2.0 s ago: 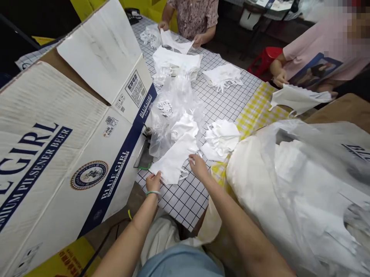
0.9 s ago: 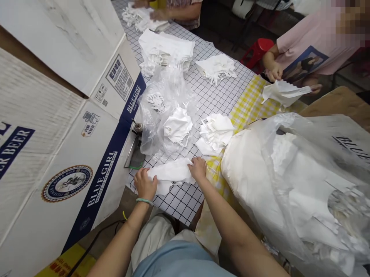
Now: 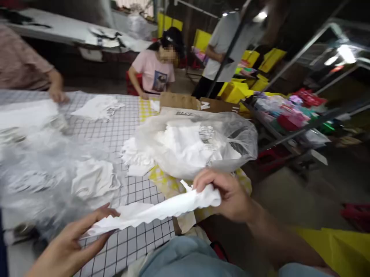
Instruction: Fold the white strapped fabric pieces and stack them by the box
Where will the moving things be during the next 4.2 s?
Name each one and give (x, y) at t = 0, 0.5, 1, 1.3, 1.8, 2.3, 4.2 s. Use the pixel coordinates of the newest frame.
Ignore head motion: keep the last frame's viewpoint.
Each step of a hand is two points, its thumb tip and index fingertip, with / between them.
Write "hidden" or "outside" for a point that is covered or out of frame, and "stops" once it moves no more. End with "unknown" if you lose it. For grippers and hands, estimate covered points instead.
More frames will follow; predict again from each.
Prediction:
white strapped fabric piece: (159, 209) (244, 129) (231, 129) (229, 141) (228, 140) (229, 136) hidden
thick stack of white strapped fabric: (191, 143) (191, 143) (191, 143) (191, 143) (191, 143) (191, 143) (199, 140)
large translucent plastic bag: (195, 145) (195, 145) (195, 145) (195, 145) (195, 145) (195, 145) (216, 141)
left hand: (107, 238)/(114, 224) (215, 103)/(206, 102) (225, 109)/(221, 111) (223, 124)/(220, 127) unknown
right hand: (202, 199)/(199, 191) (288, 131)/(284, 123) unknown

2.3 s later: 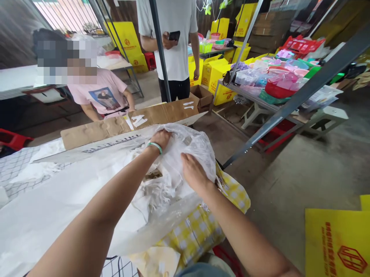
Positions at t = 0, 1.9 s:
thick stack of white strapped fabric: (142, 192) (137, 179)
large translucent plastic bag: (136, 194) (163, 170)
right hand: (185, 162)/(181, 155) (154, 157)/(159, 146)

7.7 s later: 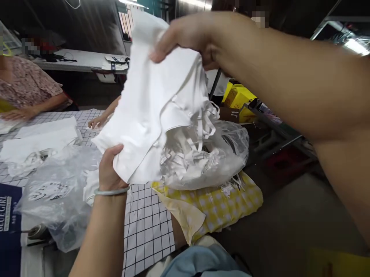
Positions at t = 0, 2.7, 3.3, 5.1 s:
thick stack of white strapped fabric: (159, 112) (196, 155) (198, 151) (194, 152)
large translucent plastic bag: (199, 158) (201, 152) (236, 143) (236, 143)
left hand: (125, 144)/(125, 132) (200, 132)/(185, 128) (199, 132)/(184, 128) (198, 136)/(191, 129)
right hand: (158, 60)/(164, 65) (174, 116)/(173, 116) (227, 127)/(226, 129) (205, 137)/(205, 130)

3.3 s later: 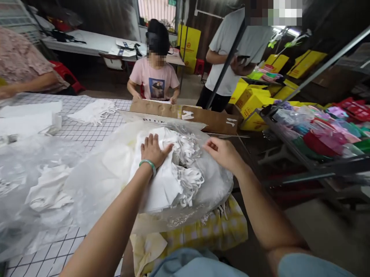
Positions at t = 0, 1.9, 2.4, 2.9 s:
left hand: (171, 145)/(156, 135) (173, 148)/(167, 136) (179, 148)/(167, 138) (178, 153)/(167, 139)
right hand: (203, 148)/(204, 148) (177, 154)/(182, 142) (170, 187)/(173, 167) (148, 201)/(148, 180)

